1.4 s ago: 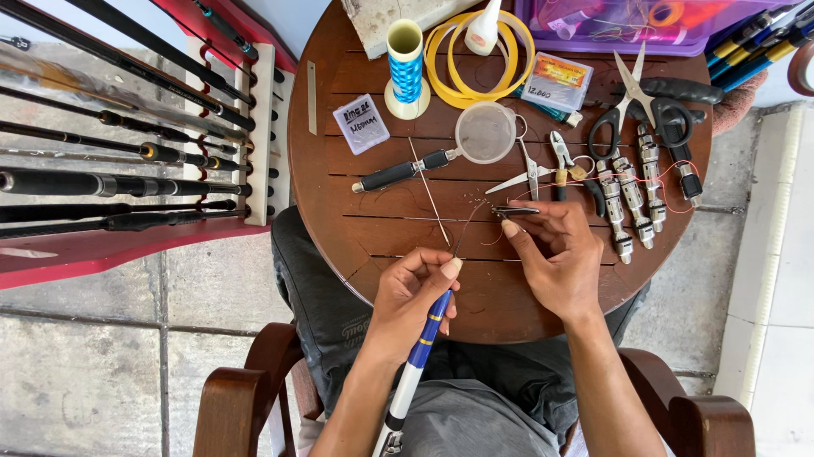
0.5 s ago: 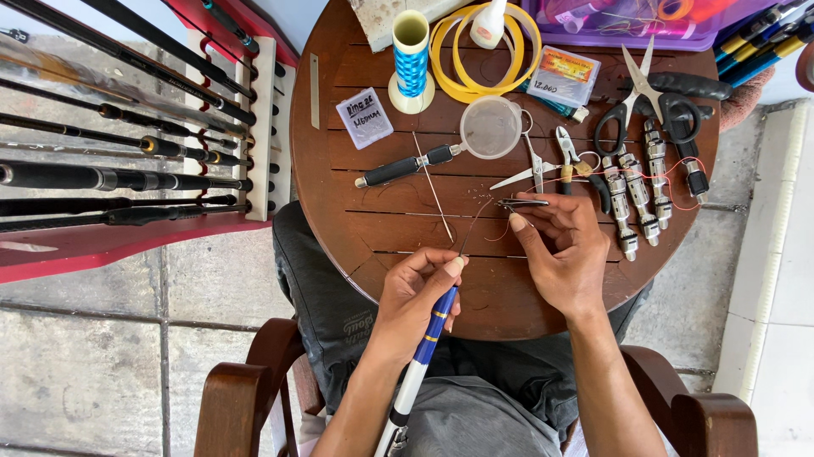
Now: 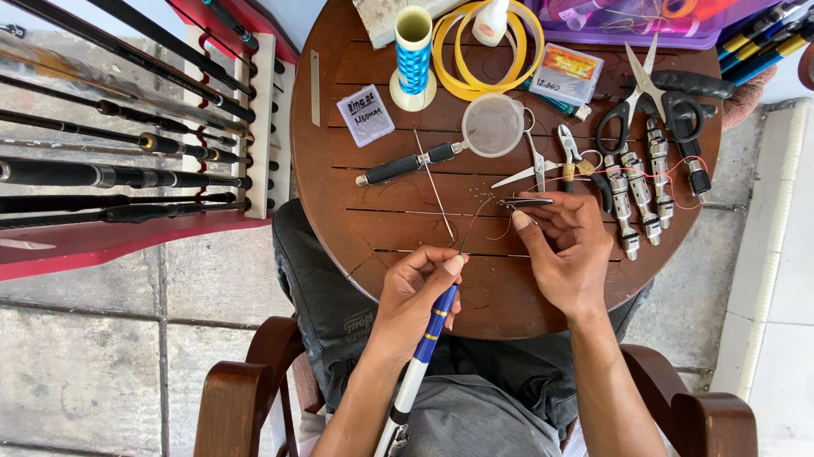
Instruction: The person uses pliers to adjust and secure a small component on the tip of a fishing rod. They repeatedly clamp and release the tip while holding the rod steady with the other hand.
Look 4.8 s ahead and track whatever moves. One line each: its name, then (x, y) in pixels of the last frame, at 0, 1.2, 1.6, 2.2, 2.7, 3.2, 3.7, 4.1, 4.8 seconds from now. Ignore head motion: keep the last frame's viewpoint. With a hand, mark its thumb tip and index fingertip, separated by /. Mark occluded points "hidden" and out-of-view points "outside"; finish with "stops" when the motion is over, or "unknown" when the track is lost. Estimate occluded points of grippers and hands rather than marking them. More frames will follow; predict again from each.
metal nail clipper: (525, 202) (516, 203) (519, 198) (520, 199) (525, 205) (537, 166) (528, 154) stops
left hand: (459, 264)/(465, 259) (456, 262)/(463, 257) (457, 261)/(463, 257) (456, 262)/(462, 257) (457, 263)/(464, 251) (457, 256)/(462, 253) (459, 251)/(467, 240) stops
right hand: (520, 215)/(542, 197) (508, 216)/(531, 199) (513, 213)/(537, 197) (515, 209)/(533, 198) (525, 216)/(544, 202) (534, 174)/(559, 166) (518, 163)/(543, 156) stops

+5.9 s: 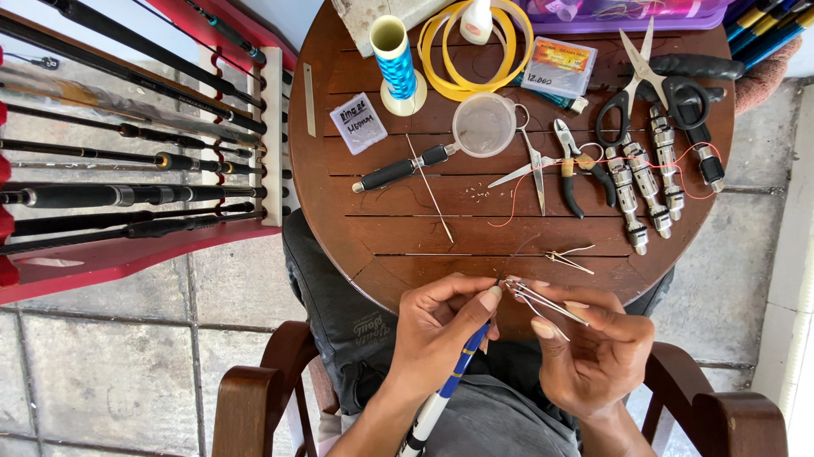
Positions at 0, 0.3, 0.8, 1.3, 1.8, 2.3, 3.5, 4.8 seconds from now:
right hand: (542, 324)/(588, 318) (539, 328)/(583, 317) (533, 326)/(576, 318) (532, 326)/(574, 317) (530, 325)/(572, 317) (527, 324)/(570, 316) (532, 329)/(579, 320) (534, 328)/(584, 317)

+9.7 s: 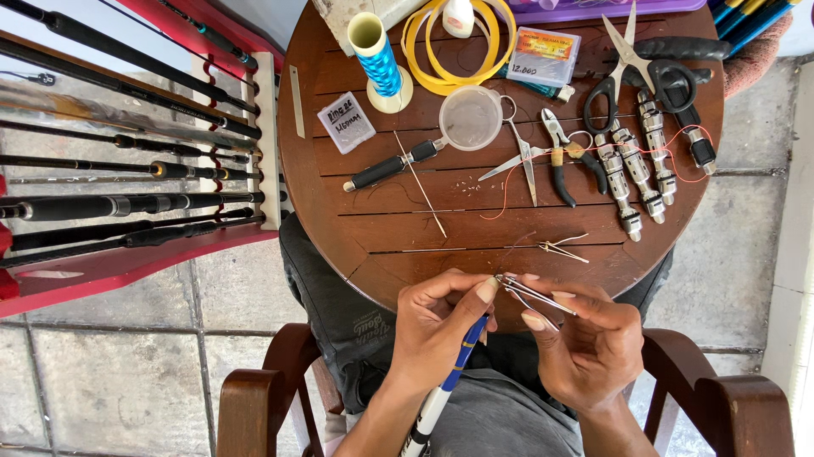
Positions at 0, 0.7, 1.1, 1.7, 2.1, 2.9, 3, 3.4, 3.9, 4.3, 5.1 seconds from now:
left hand: (490, 288)/(497, 286) (492, 288)/(501, 287) (494, 290)/(501, 287) (493, 290)/(500, 287) (492, 289)/(500, 287) (492, 289)/(501, 288) (493, 289)/(501, 288) (494, 290)/(502, 289) (496, 290)/(504, 290) (493, 292)/(500, 284) (500, 289)/(497, 258)
right hand: (532, 319)/(569, 306) (535, 323)/(578, 305) (530, 320)/(576, 305) (532, 321)/(573, 310) (531, 319)/(572, 308) (534, 325)/(580, 309) (535, 326)/(580, 308) (536, 329)/(579, 312) (539, 329)/(585, 314) (535, 329)/(582, 313) (531, 298)/(522, 292)

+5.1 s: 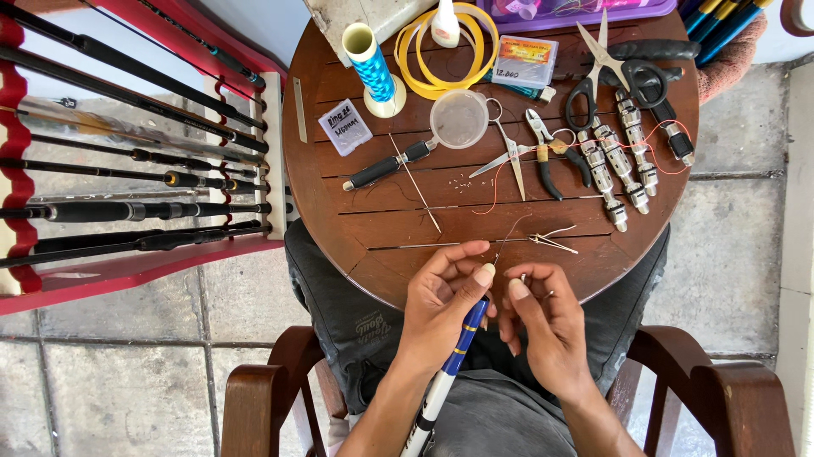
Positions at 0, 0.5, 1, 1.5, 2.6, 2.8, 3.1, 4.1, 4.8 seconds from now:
blue and white telescopic fishing rod: (446, 373) (453, 374) (455, 375) (458, 373) (415, 351) (410, 347) (409, 343) stops
metal nail clipper: (537, 289) (526, 279) (556, 245) (594, 173) (528, 215) (511, 211) (492, 194) (478, 188) (481, 186)
left hand: (492, 273)/(489, 246) (471, 263)/(478, 243) (466, 260)/(483, 255) (494, 272)/(499, 268) (446, 250)/(450, 224) (438, 246)/(443, 220) stops
right hand: (522, 283)/(513, 278) (496, 274)/(494, 270) (519, 231)/(513, 241) (558, 157)/(551, 169) (511, 215)/(516, 223) (507, 208)/(501, 200) (488, 207)/(505, 177) (474, 202)/(489, 180) (477, 200)/(491, 180)

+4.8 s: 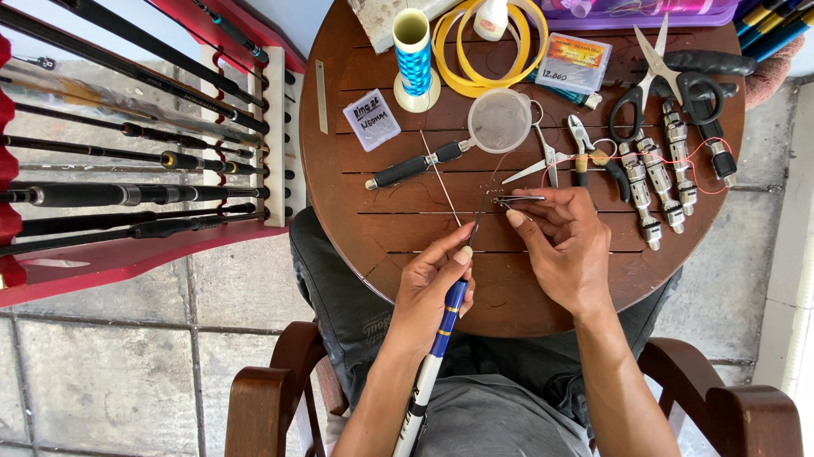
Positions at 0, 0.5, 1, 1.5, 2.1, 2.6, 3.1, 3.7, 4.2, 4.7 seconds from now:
metal nail clipper: (519, 199) (516, 199) (519, 196) (517, 196) (517, 197) (545, 176) (535, 148) (532, 148) (530, 148) (559, 173)
right hand: (513, 214)/(530, 194) (511, 213)/(528, 194) (513, 211)/(531, 191) (513, 212)/(530, 190) (514, 209)/(529, 193) (537, 189)/(555, 173) (528, 159)/(551, 148) (526, 158)/(549, 150) (524, 160)/(548, 153) (548, 190)/(573, 178)

